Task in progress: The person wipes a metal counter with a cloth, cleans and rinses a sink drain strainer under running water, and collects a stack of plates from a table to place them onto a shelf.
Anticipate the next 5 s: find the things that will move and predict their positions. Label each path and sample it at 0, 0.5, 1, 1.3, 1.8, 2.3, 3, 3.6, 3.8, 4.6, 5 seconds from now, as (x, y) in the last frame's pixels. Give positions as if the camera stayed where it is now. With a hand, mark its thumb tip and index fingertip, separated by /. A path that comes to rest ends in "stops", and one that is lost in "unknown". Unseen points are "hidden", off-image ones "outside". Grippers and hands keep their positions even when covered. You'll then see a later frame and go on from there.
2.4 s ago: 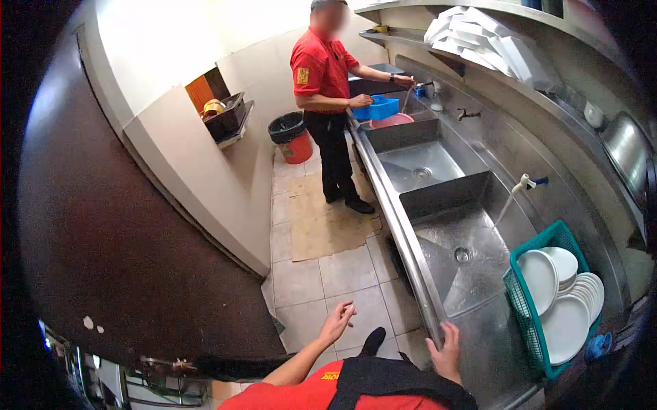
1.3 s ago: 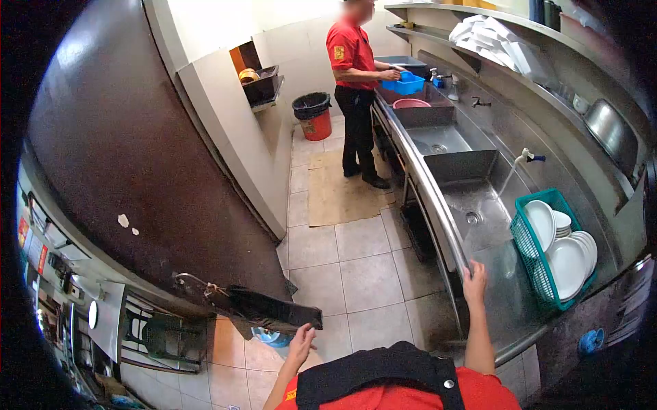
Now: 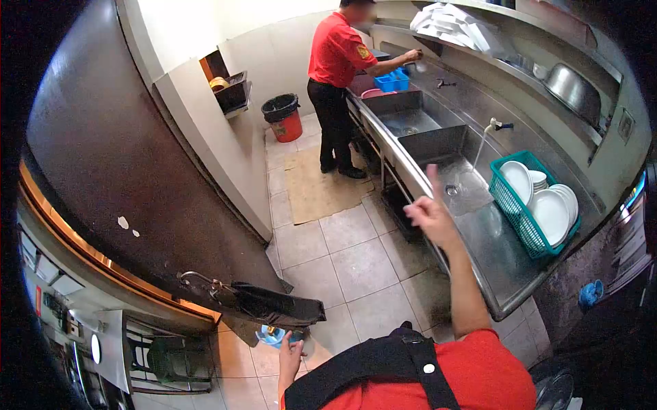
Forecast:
left hand: (302, 343)/(291, 333) (304, 345)/(293, 335) (304, 347)/(294, 338) (305, 346)/(296, 339) (307, 344)/(299, 337) (308, 344)/(300, 337) (309, 344)/(301, 336) (310, 349)/(303, 342) (309, 355)/(303, 348) (292, 398)/(281, 393) (288, 401)/(278, 395)
right hand: (411, 211)/(434, 171) (480, 234)/(500, 221) (480, 245)/(496, 236) (478, 244)/(495, 235) (475, 243)/(491, 234) (476, 243)/(489, 234) (476, 244)/(487, 235) (472, 240)/(485, 234) (469, 238)/(482, 233) (402, 362)/(406, 361) (395, 364)/(397, 364)

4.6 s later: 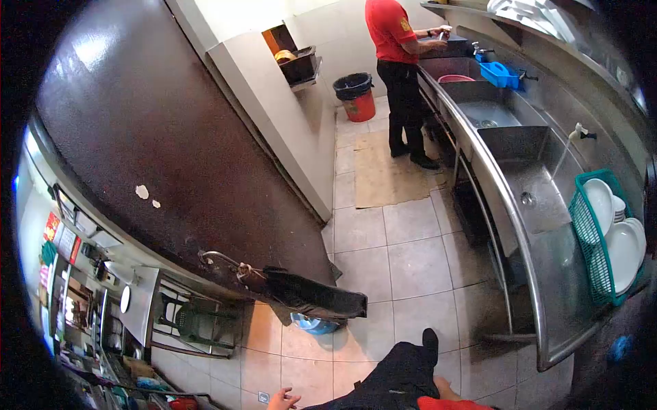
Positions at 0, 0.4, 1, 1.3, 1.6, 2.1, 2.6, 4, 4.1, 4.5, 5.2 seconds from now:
left hand: (299, 396)/(291, 387) (295, 397)/(288, 388) (290, 386)/(284, 376) (289, 384)/(284, 376) (303, 374)/(298, 367) (392, 298)/(384, 292) (376, 258)/(371, 256) (444, 228)/(446, 221) (449, 233)/(451, 226) (476, 321)/(484, 311) (479, 331)/(485, 318)
right hand: (429, 379)/(433, 379) (421, 382)/(423, 381) (416, 377)/(418, 377) (421, 374)/(422, 373) (436, 363)/(436, 364) (523, 238)/(526, 230) (516, 227)/(525, 214) (518, 236)/(531, 225) (525, 250)/(538, 239) outside outside

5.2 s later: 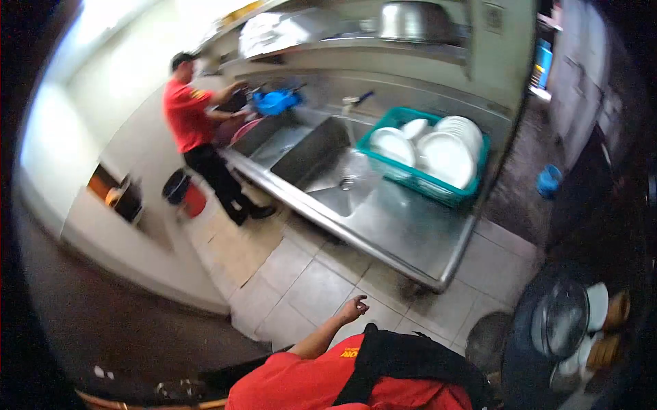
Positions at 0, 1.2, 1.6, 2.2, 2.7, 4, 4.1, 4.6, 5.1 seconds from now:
left hand: (367, 308)/(366, 296) (331, 312)/(329, 306) (407, 311)/(404, 306) (490, 322)/(486, 313) (501, 321)/(495, 313) (481, 330)/(473, 325) (475, 333)/(467, 327) (429, 332)/(424, 326) (402, 333)/(396, 329)
right hand: (483, 362)/(487, 356) (461, 376)/(463, 378) (564, 378)/(564, 375) (584, 360)/(582, 362) (573, 366)/(570, 374) (558, 389)/(559, 396) (555, 389)/(558, 395) (558, 381)/(561, 384) (573, 367)/(567, 373)

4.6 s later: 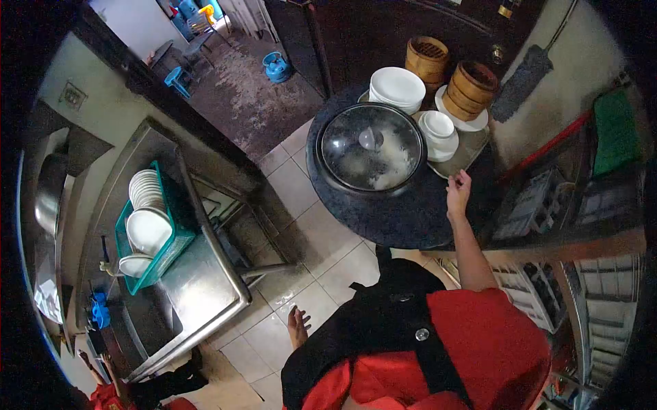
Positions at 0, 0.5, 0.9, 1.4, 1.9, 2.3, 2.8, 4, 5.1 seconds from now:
large pot with glass lid: (371, 148) (371, 148) (371, 148) (371, 148) (371, 148) (366, 153) (356, 161) stops
stack of small white bowls: (437, 126) (437, 126) (437, 126) (437, 126) (437, 126) (437, 126) (437, 126) (418, 88) (402, 82)
left hand: (297, 312)/(296, 308) (293, 330)/(293, 328) (326, 256)/(328, 255) (452, 143)/(447, 142) (318, 127)/(309, 125) (311, 148)/(305, 146) (354, 106)/(348, 101) (411, 87)/(403, 76) (418, 125)/(411, 132)
right hand: (451, 176)/(461, 170) (449, 145)/(454, 151) (447, 143)/(455, 144) (448, 146)/(461, 150) (462, 151)/(467, 149) (412, 152)/(418, 152) (465, 137)/(464, 141) (430, 88)/(429, 91) (452, 124)/(460, 137)

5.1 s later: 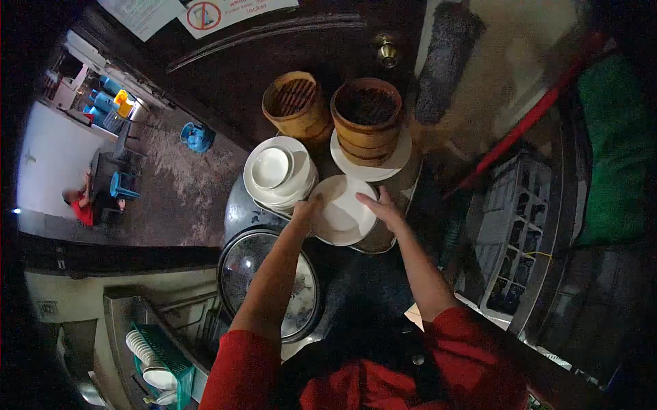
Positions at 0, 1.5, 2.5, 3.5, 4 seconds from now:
stack of white plates: (342, 210) (353, 253) outside outside hidden
left hand: (323, 200)/(322, 206) (322, 259)/(324, 231) outside unknown
right hand: (357, 193)/(381, 186) (382, 258)/(395, 242) outside unknown

